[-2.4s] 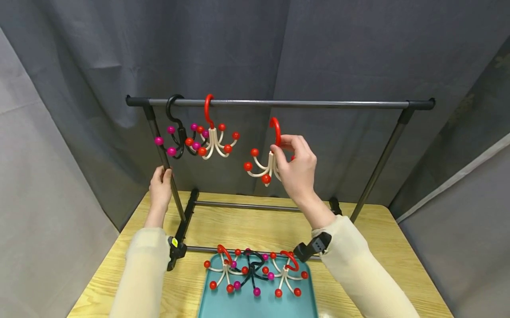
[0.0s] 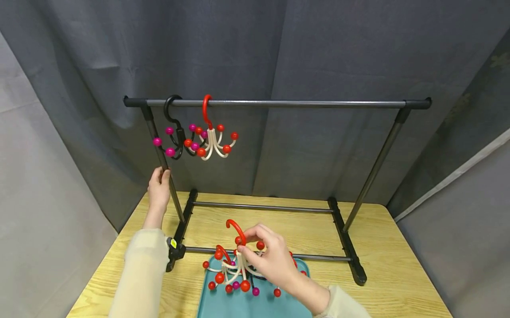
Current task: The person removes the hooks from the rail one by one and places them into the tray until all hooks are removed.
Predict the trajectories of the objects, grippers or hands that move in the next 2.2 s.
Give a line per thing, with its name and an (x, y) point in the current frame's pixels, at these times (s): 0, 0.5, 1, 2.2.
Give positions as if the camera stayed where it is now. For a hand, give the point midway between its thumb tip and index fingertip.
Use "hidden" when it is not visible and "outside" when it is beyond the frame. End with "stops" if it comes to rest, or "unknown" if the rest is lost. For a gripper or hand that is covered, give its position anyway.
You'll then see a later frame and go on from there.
white multi-prong hanger with red hook and balls: (240, 256) (232, 277) (229, 293) (225, 303)
right hand: (247, 241) (239, 260) (234, 278) (233, 292)

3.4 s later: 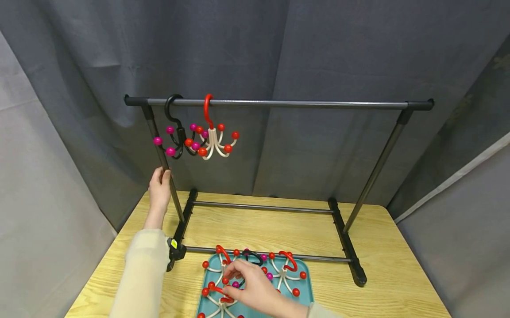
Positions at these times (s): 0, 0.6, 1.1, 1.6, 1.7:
right hand: (231, 278) (226, 229) (223, 194) (224, 163) (226, 156)

